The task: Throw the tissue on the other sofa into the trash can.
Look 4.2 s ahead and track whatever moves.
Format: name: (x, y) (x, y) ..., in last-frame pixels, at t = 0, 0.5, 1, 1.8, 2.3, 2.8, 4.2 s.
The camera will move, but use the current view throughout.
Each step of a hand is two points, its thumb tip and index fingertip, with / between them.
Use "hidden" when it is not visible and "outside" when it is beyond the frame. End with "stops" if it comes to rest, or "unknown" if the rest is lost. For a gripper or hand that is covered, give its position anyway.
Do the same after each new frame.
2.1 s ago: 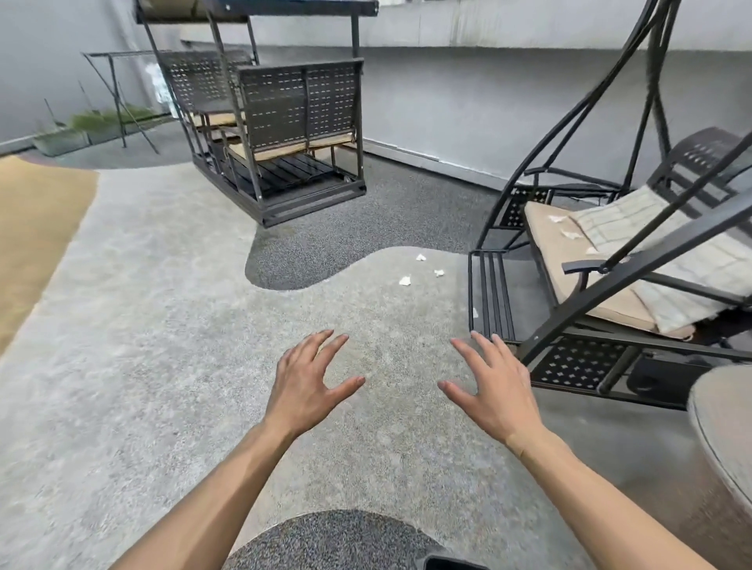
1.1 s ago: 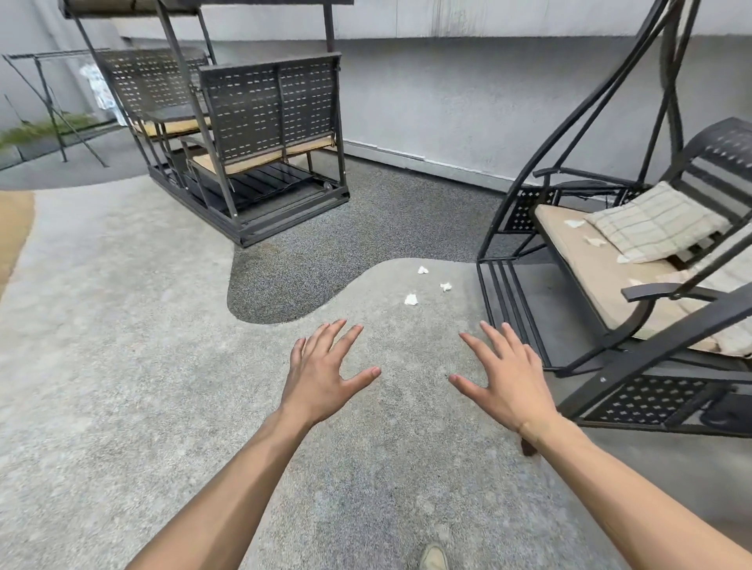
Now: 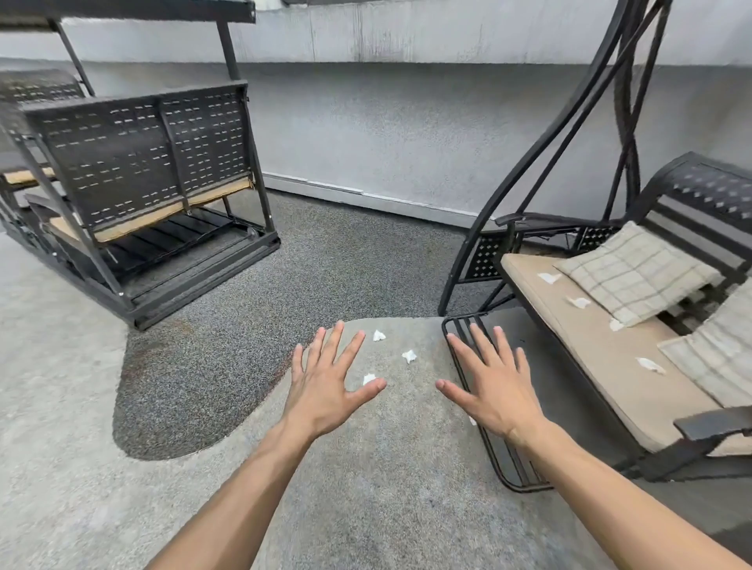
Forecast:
crumpled white tissue: (650, 365) (650, 365) (650, 365) (650, 365) (650, 365) (650, 365) (635, 354)
left hand: (380, 373)/(359, 323) (387, 273)/(375, 244) (435, 216)/(425, 197) (490, 187)/(495, 175) (548, 202)/(562, 193) (595, 224)/(610, 214) (551, 282)/(556, 286)
right hand: (439, 373)/(453, 326) (428, 279)/(445, 255) (469, 219)/(481, 203) (514, 198)/(537, 194) (566, 225)/(595, 225) (621, 251)/(651, 255) (632, 351)/(632, 354)

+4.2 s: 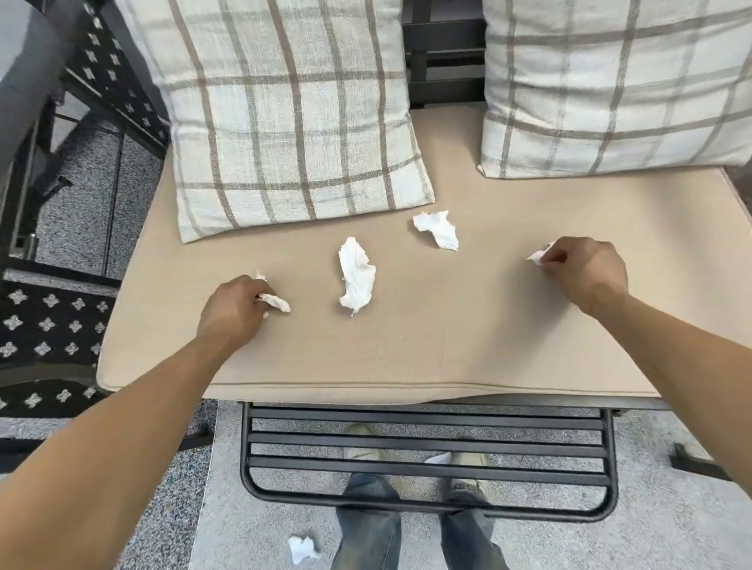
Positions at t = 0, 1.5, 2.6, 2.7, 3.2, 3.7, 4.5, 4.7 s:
crumpled white tissue: (273, 301) (376, 302) hidden hidden hidden hidden hidden hidden
long crumpled white tissue: (356, 276) (385, 305) hidden hidden hidden hidden hidden hidden
small crumpled white tissue: (437, 228) (511, 272) hidden hidden hidden hidden hidden hidden
crumpled white tissue: (541, 254) (527, 281) hidden hidden hidden hidden hidden hidden
left hand: (263, 304)/(279, 297) (360, 305)/(374, 296) unknown
right hand: (541, 260)/(539, 259) (528, 289)/(519, 282) unknown

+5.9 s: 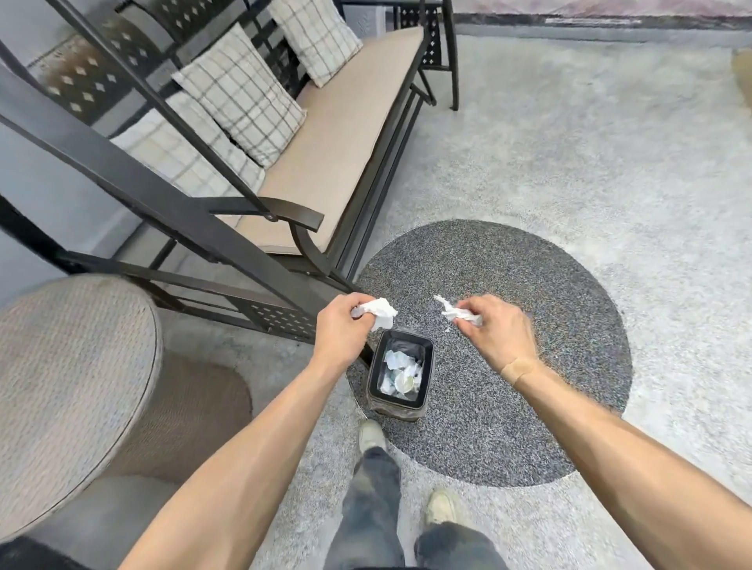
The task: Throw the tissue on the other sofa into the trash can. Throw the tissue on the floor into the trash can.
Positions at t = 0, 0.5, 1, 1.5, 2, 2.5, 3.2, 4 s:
crumpled white tissue: (374, 309) (365, 294) (388, 343) (396, 368) (396, 370) (396, 370) hidden hidden
long crumpled white tissue: (383, 314) (371, 298) (394, 346) (399, 369) (400, 371) (400, 371) hidden hidden
small crumpled white tissue: (450, 309) (416, 303) (416, 336) (411, 365) (409, 363) (409, 363) hidden hidden
crumpled white tissue: (464, 315) (426, 308) (421, 341) (413, 369) (409, 370) (409, 370) hidden hidden
left hand: (370, 313)/(379, 302) (363, 297)/(364, 289) (384, 344)/(383, 339) (391, 368)/(388, 362) (385, 344)/(380, 336) (347, 277)/(336, 264) (188, 403)/(106, 402) unknown
right hand: (453, 318)/(455, 308) (418, 309)/(421, 304) (416, 340)/(421, 337) (414, 369)/(417, 366) (408, 341)/(413, 330) (362, 261)/(366, 233) (205, 338)/(159, 293) unknown

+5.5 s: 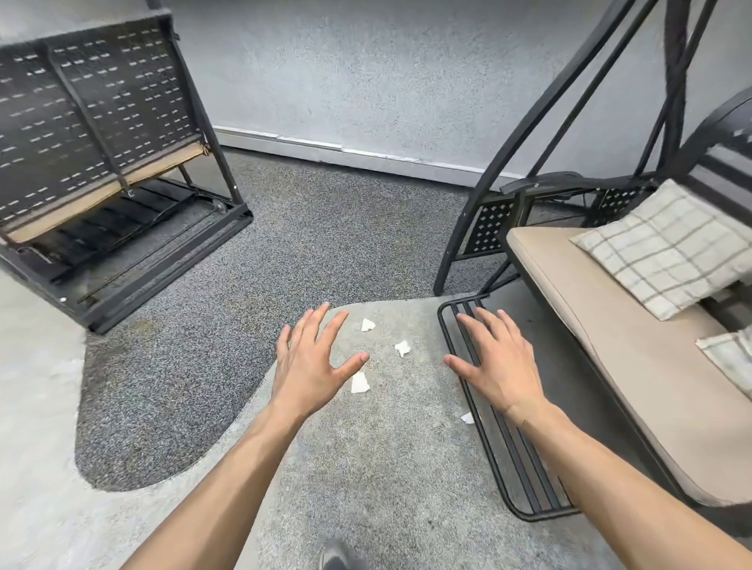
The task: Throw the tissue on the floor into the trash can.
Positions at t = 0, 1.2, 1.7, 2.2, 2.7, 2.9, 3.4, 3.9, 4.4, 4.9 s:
flat folded white tissue: (360, 382) (360, 382) (360, 382) (360, 382) (363, 387) (362, 388) (364, 348) (368, 336) (369, 335) (371, 344)
small white tissue scrap: (468, 417) (468, 417) (468, 417) (468, 417) (478, 409) (461, 402) (416, 352) (399, 351) stops
left hand: (366, 350)/(345, 306) (378, 293)/(377, 276) (372, 368)/(372, 352) (363, 392)/(367, 370) (365, 385)/(368, 379) (363, 385)/(365, 385) (358, 339)/(362, 339) (364, 328)/(368, 317) (362, 331)/(366, 329) (367, 336)/(370, 336)
right hand: (445, 354)/(461, 313) (415, 298)/(432, 287) (423, 390)/(433, 382) (453, 412)/(471, 405) (472, 413)/(480, 412) (462, 406)/(464, 407) (417, 352)/(417, 351) (401, 354)/(400, 352) stops

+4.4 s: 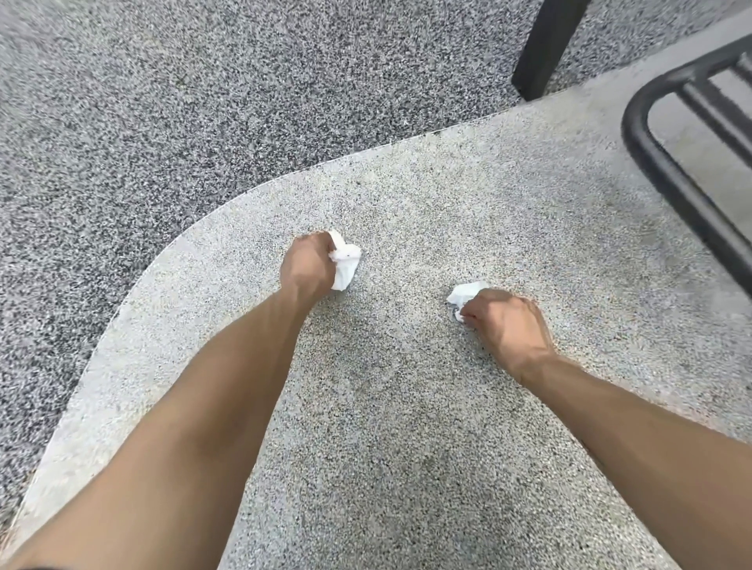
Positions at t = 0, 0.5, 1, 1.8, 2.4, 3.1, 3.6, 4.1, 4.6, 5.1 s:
flat folded white tissue: (345, 270) (362, 328) hidden hidden hidden hidden hidden hidden hidden hidden
heart-shaped white tissue: (343, 248) (365, 301) hidden hidden hidden hidden hidden hidden hidden hidden
star-shaped white tissue: (465, 295) (483, 324) hidden hidden hidden hidden hidden hidden hidden hidden
small white tissue scrap: (461, 314) (536, 378) hidden hidden hidden hidden hidden hidden hidden hidden
left hand: (320, 264)/(330, 253) (336, 302)/(348, 292) unknown
right hand: (474, 313)/(473, 321) (502, 337)/(486, 330) unknown

